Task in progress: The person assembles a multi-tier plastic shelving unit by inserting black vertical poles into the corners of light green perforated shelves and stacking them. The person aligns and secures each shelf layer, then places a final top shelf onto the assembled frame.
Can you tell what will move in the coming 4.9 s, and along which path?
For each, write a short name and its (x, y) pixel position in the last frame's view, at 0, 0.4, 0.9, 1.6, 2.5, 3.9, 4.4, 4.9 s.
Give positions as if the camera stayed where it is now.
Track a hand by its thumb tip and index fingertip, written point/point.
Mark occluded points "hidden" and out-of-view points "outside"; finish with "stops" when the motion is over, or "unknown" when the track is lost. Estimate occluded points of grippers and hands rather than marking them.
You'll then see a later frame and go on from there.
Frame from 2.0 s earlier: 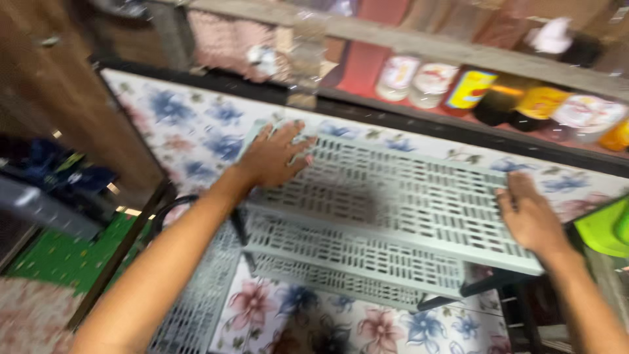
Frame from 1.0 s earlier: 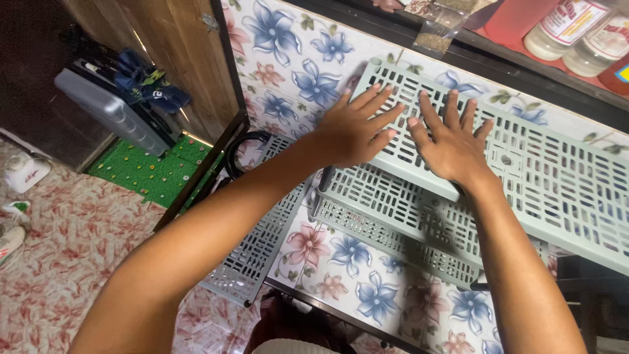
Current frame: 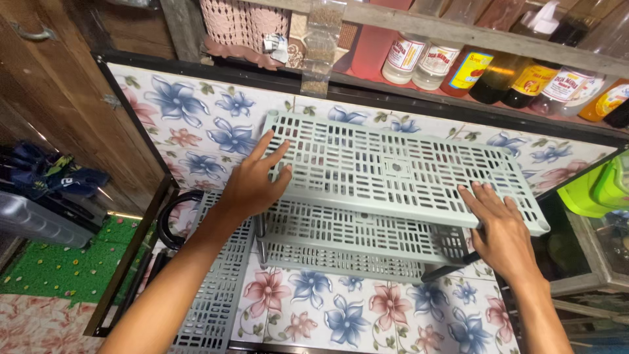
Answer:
light green perforated shelf: (396, 168) (402, 171) (398, 170) (378, 173) (379, 170) (377, 179) (377, 180) (391, 172)
left hand: (288, 169)/(288, 143) (319, 179)/(312, 150) (327, 187)/(325, 147) (560, 240)/(557, 180) (528, 211)/(521, 179) (521, 200)/(509, 144) (510, 198)/(496, 148) (383, 162)/(369, 124)
right hand: (475, 232)/(463, 188) (413, 227)/(432, 188) (512, 186)/(508, 169) (506, 207)/(506, 204) (523, 192)/(529, 176) (513, 142)/(492, 165) (508, 142)/(495, 162) (466, 133)/(465, 136)

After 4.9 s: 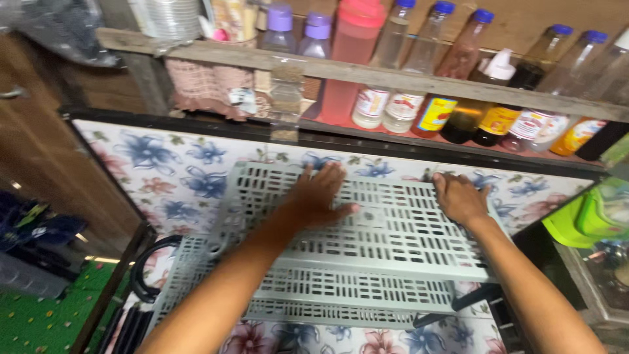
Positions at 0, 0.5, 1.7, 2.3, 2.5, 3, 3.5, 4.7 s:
light green perforated shelf: (368, 216) (380, 217) (371, 214) (364, 215) (354, 216) (351, 217) (358, 213) (394, 195)
left hand: (355, 210)/(342, 171) (241, 164)/(238, 165) (242, 163)/(245, 175) (245, 165)/(247, 177) (234, 177)/(246, 180) (222, 208)/(243, 209) (226, 214)/(248, 217) (227, 230)/(229, 212)
right hand: (437, 175)/(438, 177) (271, 172)/(279, 169) (246, 154)/(255, 157) (224, 195)/(245, 173) (187, 260)/(230, 199) (224, 260)/(220, 205) (226, 265)/(219, 206) (262, 278)/(273, 223)

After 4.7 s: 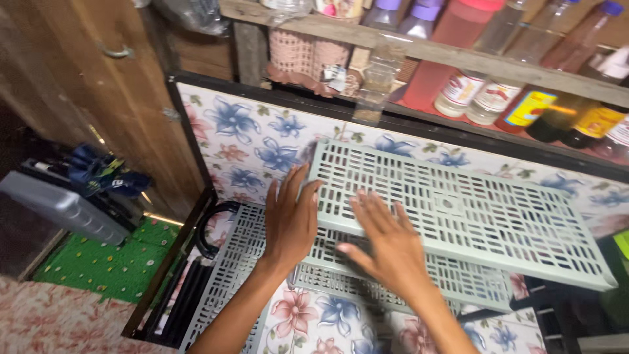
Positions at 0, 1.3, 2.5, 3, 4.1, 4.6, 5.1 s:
black plastic pole: hidden hidden (192, 301) (194, 298) (313, 229) (378, 212) (456, 225)
left hand: (314, 199)/(317, 182) (331, 210)/(320, 174) (200, 327)/(180, 327) (194, 318)/(180, 322) (278, 266)/(261, 227) (354, 243)/(343, 195) (400, 252)/(419, 196)
right hand: (341, 249)/(356, 198) (482, 210)/(481, 195) (213, 278)/(206, 260) (211, 279)/(205, 259) (335, 268)/(367, 243) (403, 259)/(426, 225) (479, 272)/(501, 240)

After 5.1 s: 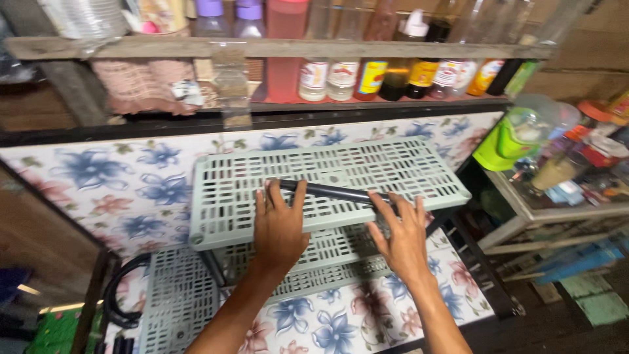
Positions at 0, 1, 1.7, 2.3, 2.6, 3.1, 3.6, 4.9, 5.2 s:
black plastic pole: (339, 193) (437, 183) (473, 146) (451, 103) stops
left hand: (306, 234)/(302, 179) (422, 207)/(412, 157) (446, 151)/(442, 136) (438, 137)/(428, 136) stops
right hand: (369, 224)/(373, 191) (465, 216)/(470, 198) (493, 147)/(508, 133) (480, 79)/(476, 63) (470, 79)/(466, 65) (454, 79)/(466, 72) (450, 83)/(466, 84) (452, 73)/(472, 77) (467, 78)/(461, 71)

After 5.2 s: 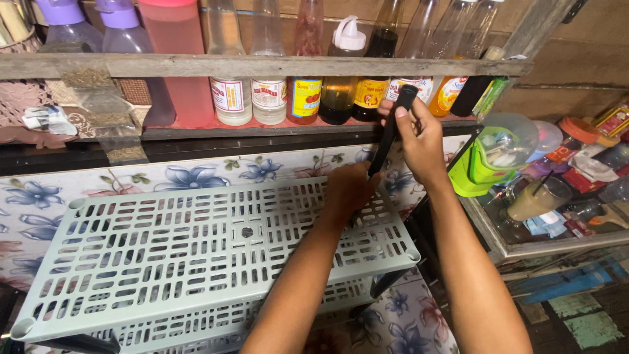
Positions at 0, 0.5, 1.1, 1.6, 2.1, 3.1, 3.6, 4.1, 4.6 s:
right hand: (399, 110)/(394, 100) (396, 114)/(395, 105) (399, 114)/(394, 100) (396, 107)/(393, 98) (391, 105)/(395, 98) (391, 104)/(410, 101) (394, 104)/(406, 96) (394, 107)/(402, 97) (399, 112)/(396, 99)

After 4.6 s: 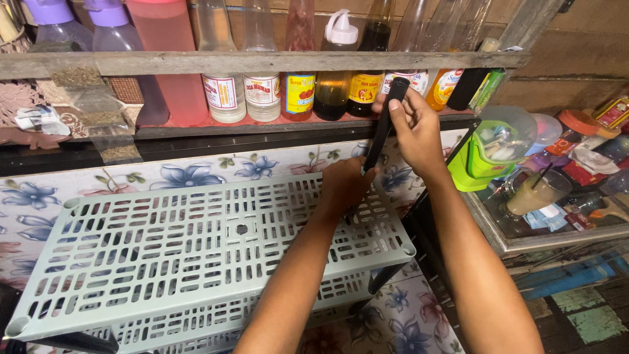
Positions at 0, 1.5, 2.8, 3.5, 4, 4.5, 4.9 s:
right hand: (393, 106)/(389, 94) (385, 100)/(398, 88) (382, 97)/(378, 88) (374, 94)/(363, 90) (372, 97)/(363, 88) (372, 96)/(364, 107) (371, 95)/(362, 110)

